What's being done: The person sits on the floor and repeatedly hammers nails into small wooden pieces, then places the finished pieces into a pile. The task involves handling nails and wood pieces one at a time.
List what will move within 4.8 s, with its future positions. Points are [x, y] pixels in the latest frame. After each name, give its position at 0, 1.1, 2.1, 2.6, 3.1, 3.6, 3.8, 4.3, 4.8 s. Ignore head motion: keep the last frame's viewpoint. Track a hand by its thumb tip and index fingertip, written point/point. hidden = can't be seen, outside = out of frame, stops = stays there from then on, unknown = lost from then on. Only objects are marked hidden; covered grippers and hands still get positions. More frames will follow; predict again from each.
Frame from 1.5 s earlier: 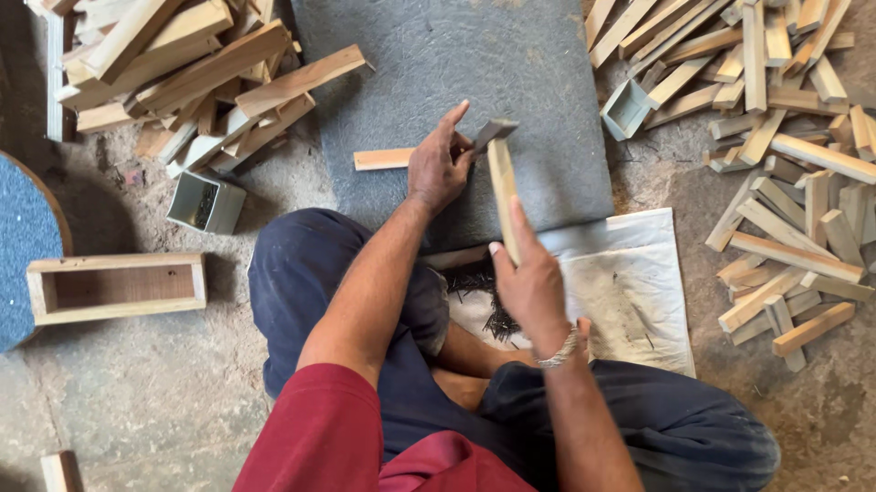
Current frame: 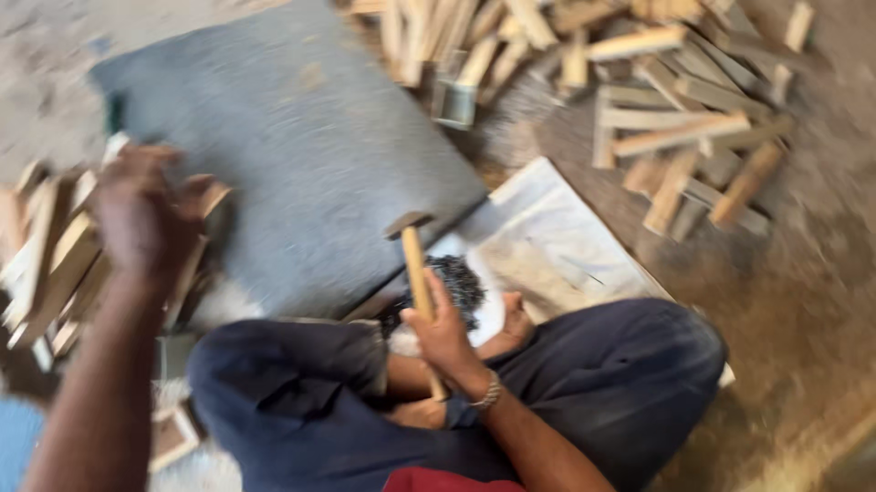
wooden-handled hammer: [420, 294] [408, 288] [406, 273] [425, 295] [437, 299] [435, 296] [431, 295] [376, 254] [384, 247]
small wooden strip: hidden [551, 158] [311, 244] [311, 244] [311, 244] [311, 244] [311, 244] [301, 247] [301, 245]
left hand: [208, 177]/[184, 162] [496, 181]/[509, 180] [402, 318]/[404, 311] [409, 322]/[413, 317] [374, 243]/[374, 240] [361, 210]/[363, 204] [362, 210]/[363, 205] [362, 220]/[335, 185] [351, 225]/[316, 181]
right hand: [406, 314]/[426, 270] [392, 299]/[408, 266] [394, 300]/[407, 251] [410, 322]/[430, 272] [420, 322]/[443, 272] [420, 322]/[442, 274] [415, 320]/[437, 272] [373, 304]/[385, 256] [373, 297]/[382, 258]

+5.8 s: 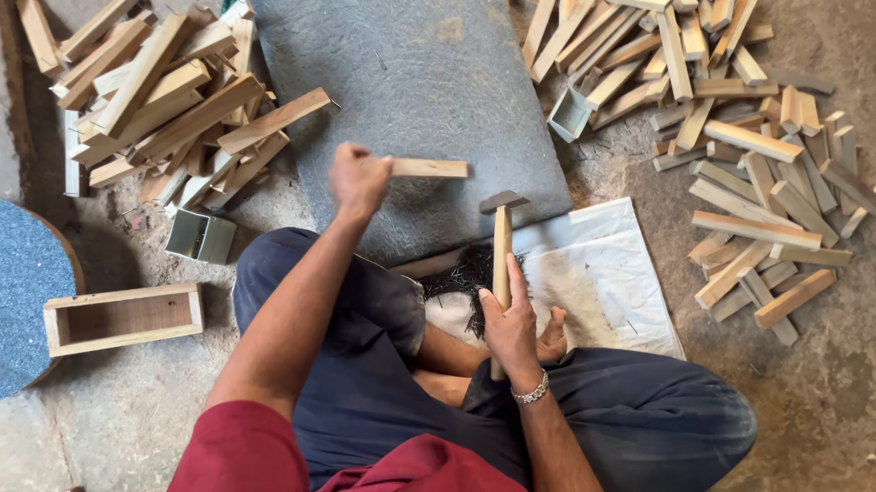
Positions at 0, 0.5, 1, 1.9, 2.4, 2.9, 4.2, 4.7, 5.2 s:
wooden-handled hammer: [501, 276] [483, 242] [493, 270] [500, 273] [499, 271] [493, 269] [499, 277] [510, 285] [480, 261]
small wooden strip: [412, 168] [390, 180] [390, 180] [390, 180] [390, 180] [380, 176] [388, 171] [232, 60] hidden
left hand: [391, 157]/[366, 148] [444, 296]/[444, 285] [456, 291]/[448, 286] [433, 166]/[436, 164] [437, 160]/[438, 156] [437, 162]/[440, 156] [409, 174]/[414, 157] [262, 79]/[246, 36] [628, 263]/[627, 257]
right hand: [481, 290]/[512, 252] [467, 262]/[489, 220] [475, 286]/[501, 242] [483, 288]/[511, 250] [480, 289]/[509, 251] [475, 283]/[505, 247] [480, 289]/[508, 251] [495, 289]/[517, 257] [472, 271]/[496, 248]

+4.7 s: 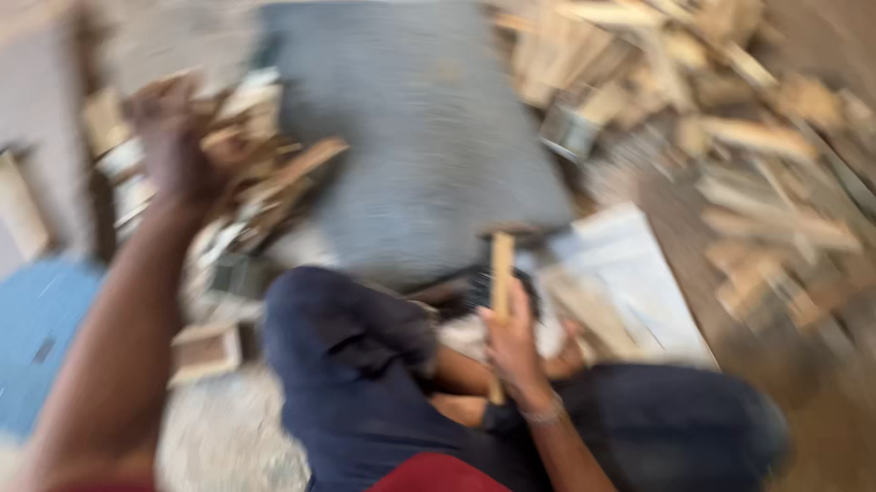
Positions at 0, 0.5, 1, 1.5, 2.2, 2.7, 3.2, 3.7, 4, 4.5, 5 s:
wooden-handled hammer: [500, 303] [466, 282] [480, 280] [482, 288] [486, 277] [487, 286] [493, 297] stops
small wooden strip: [750, 284] [750, 284] [712, 275] [435, 190] [387, 221] stops
left hand: [238, 137]/[217, 102] [631, 268]/[630, 261] [675, 299]/[665, 296] [401, 211]/[408, 200] [400, 255]/[402, 243] [453, 309]/[454, 309] [459, 323]/[467, 317] [450, 298]/[446, 299] [445, 290]/[434, 286] [468, 303]/[456, 296] [464, 298]/[458, 296]
right hand: [482, 309]/[506, 274] [457, 293]/[484, 267] [474, 288]/[509, 255] [466, 294]/[491, 268] [465, 292]/[495, 252] [468, 303]/[491, 260] [475, 316]/[498, 274] stops

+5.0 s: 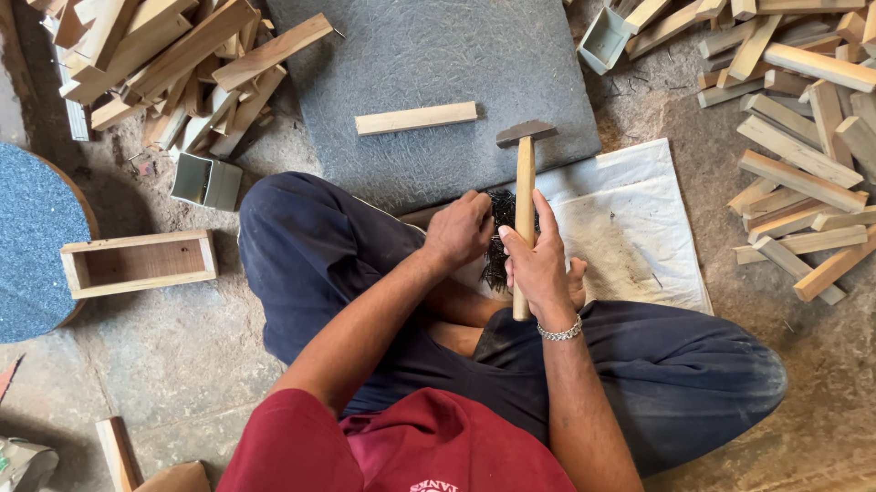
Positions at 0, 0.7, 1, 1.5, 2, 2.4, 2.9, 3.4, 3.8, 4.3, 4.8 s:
wooden-handled hammer: [524, 215] [510, 191] [522, 206] [526, 205] [527, 204] [519, 185] [512, 144] [530, 140] [527, 183] [538, 206] [535, 203]
small wooden strip: [416, 118] [416, 118] [416, 118] [416, 118] [416, 118] [410, 118] [400, 114] [403, 115] [409, 114] [456, 73] [417, 125]
left hand: [489, 218]/[482, 216] [454, 177]/[456, 171] [464, 164]/[470, 152] [473, 108]/[477, 101] [470, 106]/[476, 99] [473, 112]/[477, 87] [469, 118]/[452, 53] [468, 119]/[443, 46] [466, 120]/[460, 65] [465, 70]/[450, 51] [429, 137]/[421, 116]
right hand: [501, 232]/[534, 190] [489, 214]/[522, 165] [502, 221]/[533, 184] [508, 219]/[537, 185] [529, 216]/[528, 191] [505, 224]/[534, 189] [501, 213]/[540, 172] [506, 212]/[548, 171] [509, 230]/[546, 195] [517, 238]/[544, 208] [513, 234]/[541, 205]

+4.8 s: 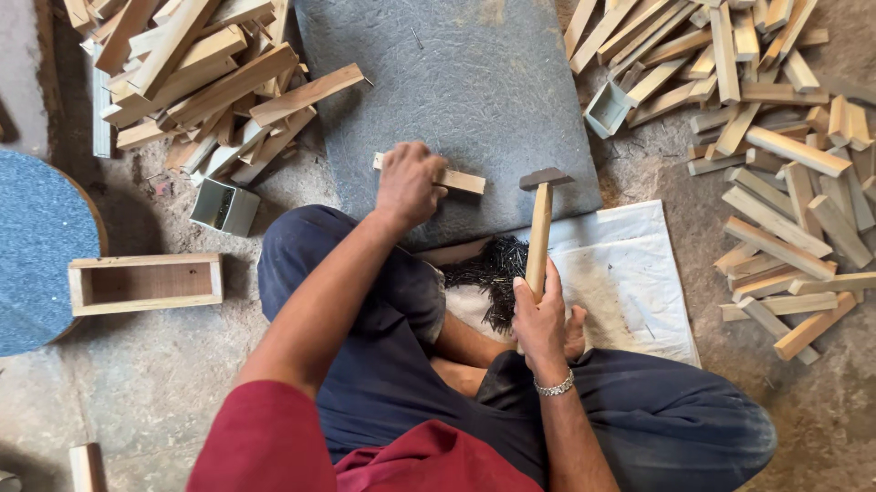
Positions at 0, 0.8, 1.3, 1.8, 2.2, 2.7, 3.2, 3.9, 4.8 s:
wooden-handled hammer: [537, 253] [507, 231] [519, 232] [520, 230] [518, 256] [517, 253] [515, 209] [482, 217] [508, 278]
small wooden strip: [430, 174] [412, 160] [412, 160] [412, 160] [412, 160] [412, 160] [404, 164] [403, 167] [152, 25]
left hand: [438, 184]/[432, 164] [464, 267]/[462, 269] [460, 251]/[456, 245] [452, 201]/[450, 194] [464, 152]/[467, 146] [462, 151]/[465, 148] [462, 160]/[463, 130] [441, 164]/[443, 119] [246, 76]/[227, 23]
right hand: [516, 280]/[541, 254] [498, 264]/[524, 230] [503, 269]/[533, 238] [504, 261]/[513, 242] [501, 281]/[516, 255] [508, 281]/[519, 257] [501, 266]/[536, 228] [480, 263]/[512, 226] [491, 296]/[503, 274]

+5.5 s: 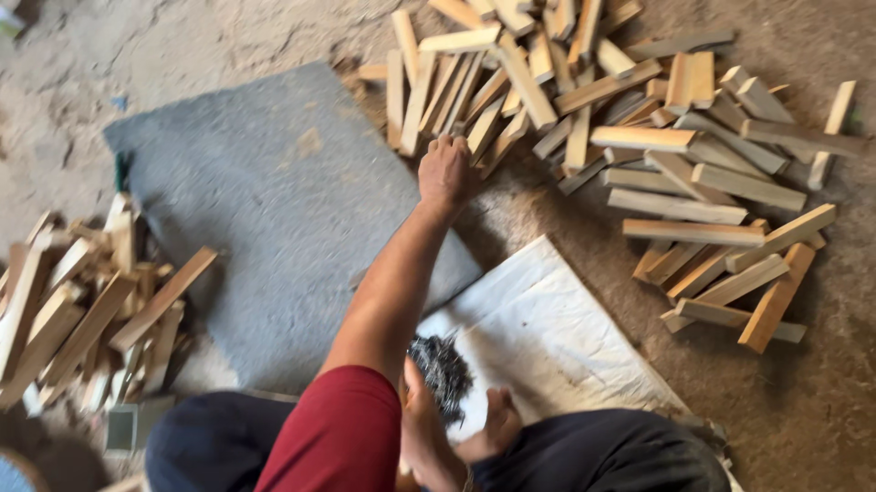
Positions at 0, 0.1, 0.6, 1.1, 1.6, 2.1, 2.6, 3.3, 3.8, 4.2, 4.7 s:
wooden-handled hammer: [370, 297] [362, 286] [413, 343] [421, 353] [371, 352] [405, 365] [416, 366] [417, 361] [352, 330] [355, 331] [404, 364]
small wooden strip: [483, 127] [484, 127] [367, 222] [292, 313] [292, 313] [292, 313] [292, 313] [292, 313] [278, 318] [279, 317] [289, 318]
left hand: [474, 163]/[465, 150] [471, 152]/[467, 145] [332, 246]/[342, 248] [346, 358]/[335, 342] [402, 378]/[403, 378] [390, 383]/[392, 377] [349, 298]/[351, 291] [340, 275]/[339, 268] [338, 283]/[299, 247] [329, 289]/[287, 249] [332, 294]/[322, 272]
right hand: [381, 376]/[393, 345] [383, 378]/[392, 350] [401, 368]/[405, 346] [408, 383]/[432, 342] [369, 392]/[384, 345] [393, 409]/[414, 360] [405, 408]/[424, 361] [405, 407]/[427, 360] [354, 397]/[376, 344] [345, 408]/[367, 359] [401, 414]/[425, 367]

